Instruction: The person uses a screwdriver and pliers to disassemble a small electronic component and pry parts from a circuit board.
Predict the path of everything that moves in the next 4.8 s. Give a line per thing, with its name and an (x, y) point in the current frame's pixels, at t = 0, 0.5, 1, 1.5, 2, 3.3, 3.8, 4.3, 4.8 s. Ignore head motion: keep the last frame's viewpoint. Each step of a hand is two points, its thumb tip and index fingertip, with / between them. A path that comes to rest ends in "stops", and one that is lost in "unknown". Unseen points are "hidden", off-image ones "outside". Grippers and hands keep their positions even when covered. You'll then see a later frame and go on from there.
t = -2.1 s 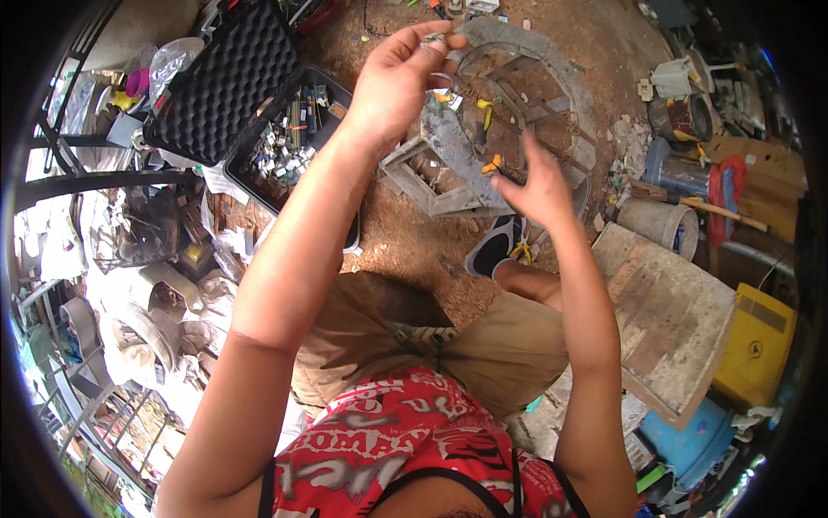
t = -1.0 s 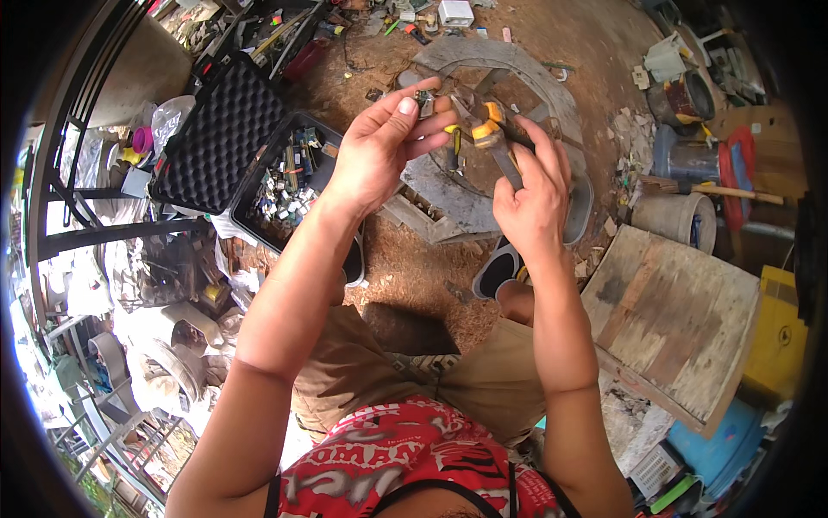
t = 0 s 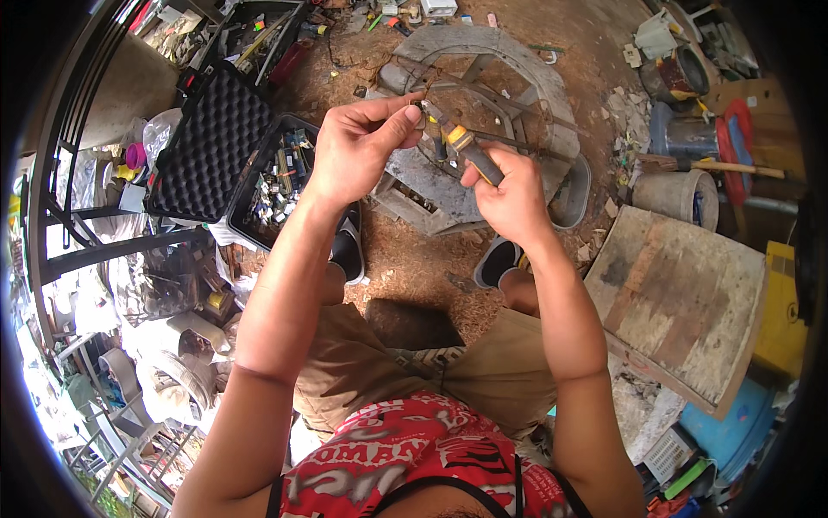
yellow and gray handled pliers: (461, 139) (455, 149) (468, 118) (450, 120) (452, 117) (504, 138) (494, 111) (456, 117) (458, 115)
small green circuit board: (423, 111) (415, 120) (409, 101) (406, 88) (412, 89) (384, 78) (400, 82) (408, 87) (408, 94)
left hand: (413, 113)/(415, 99) (398, 115)/(410, 107) (398, 102)/(405, 90) (392, 86)/(399, 81) (409, 97)/(407, 91) (370, 80)/(375, 75) (385, 82)/(395, 66) (392, 87)/(400, 74) (411, 97)/(410, 83)
right hand: (483, 179)/(472, 178) (469, 207)/(471, 204) (486, 163)/(467, 143) (470, 169)/(470, 139) (476, 164)/(477, 134) (533, 175)/(528, 168) (508, 156)/(500, 129) (493, 167)/(481, 131) (494, 167)/(486, 133)

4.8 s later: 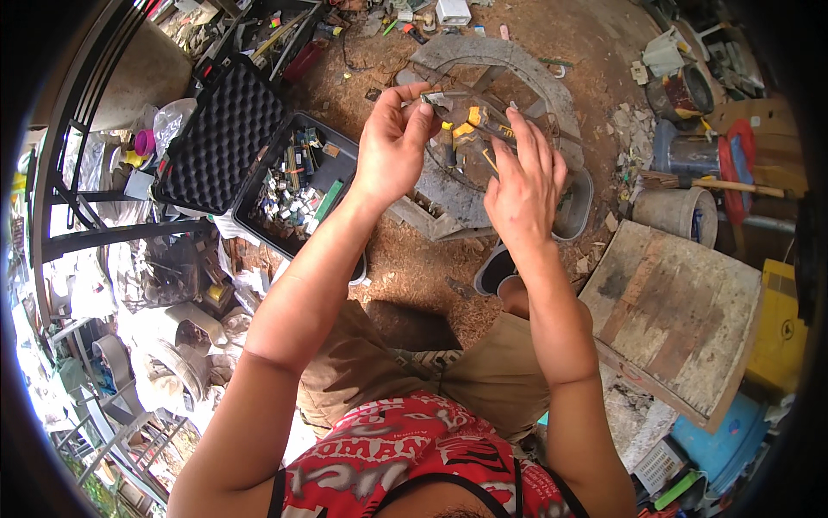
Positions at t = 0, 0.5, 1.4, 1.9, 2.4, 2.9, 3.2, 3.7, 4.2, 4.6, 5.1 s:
yellow and gray handled pliers: (471, 124) (471, 153) (494, 127) (468, 136) (477, 137) (467, 148) (475, 139) (468, 131) (471, 130) (467, 143) (459, 148)
small green circuit board: (426, 101) (426, 130) (420, 110) (432, 116) (431, 110) (419, 128) (417, 108) (423, 100) (424, 105) (420, 113) (411, 120)
left hand: (429, 104)/(428, 90) (423, 138)/(429, 118) (415, 105)/(416, 100) (424, 114)/(421, 106) (429, 119)/(425, 101) (399, 133)/(405, 116) (417, 119)/(411, 105) (419, 103)/(419, 103) (426, 112)/(420, 112) (415, 120)/(413, 113) (407, 117)/(409, 110)
right hand: (503, 176)/(497, 143) (502, 193)/(494, 190) (518, 180)/(505, 154) (503, 178)/(495, 155) (500, 187)/(487, 183) (512, 176)/(502, 168) (505, 192)/(488, 182) (497, 182)/(486, 149) (504, 176)/(499, 151) (489, 190)/(484, 182) (487, 208)/(476, 204)

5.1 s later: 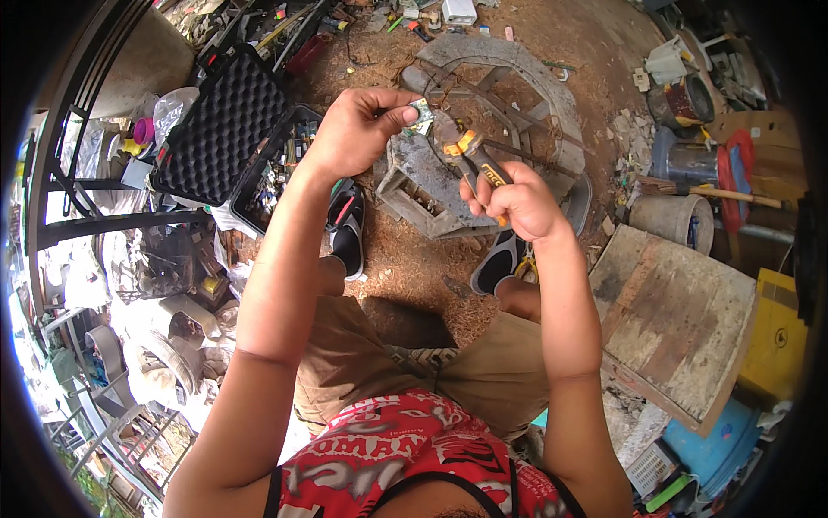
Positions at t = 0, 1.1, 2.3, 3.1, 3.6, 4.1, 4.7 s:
yellow and gray handled pliers: (466, 145) (466, 146) (515, 131) (443, 173) (448, 179) stops
small green circuit board: (419, 115) (420, 113) (391, 97) (429, 93) (610, 162) hidden hidden
left hand: (415, 112)/(416, 106) (419, 108)/(421, 97) (383, 96)/(379, 87) (409, 89)/(421, 85) (403, 105)/(399, 88) (390, 118)/(389, 101) (395, 119)/(389, 109)
right hand: (491, 207)/(480, 202) (477, 197)/(472, 192) (534, 174)/(524, 160) (452, 184)/(462, 165) (615, 162)/(615, 152) (643, 200)/(646, 199) (565, 171)/(576, 155)

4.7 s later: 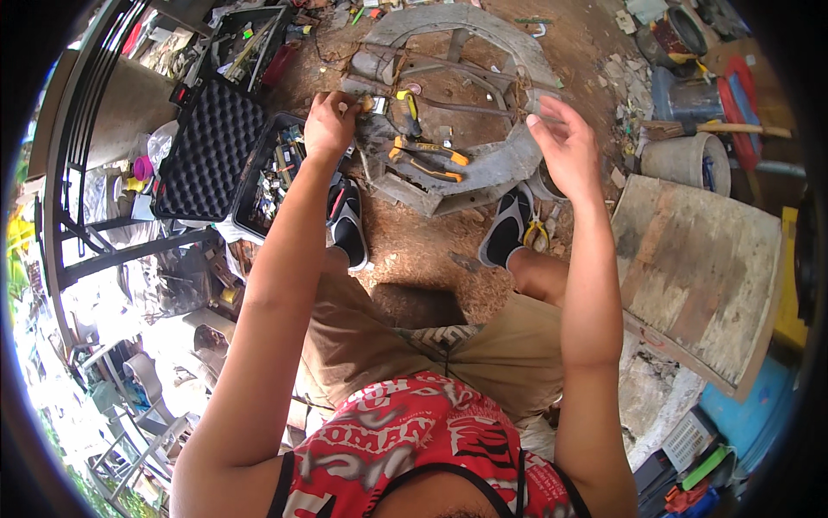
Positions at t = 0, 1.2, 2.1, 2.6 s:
small silver metal component: (343, 106) (375, 127) (404, 115) (362, 114)
left hand: (356, 107)/(349, 99) (376, 140)/(373, 117) (372, 126)/(371, 114) (356, 122)/(352, 115)
right hand: (528, 117)/(542, 98) (386, 128)/(382, 113) (425, 128)/(438, 89) (430, 70)/outside

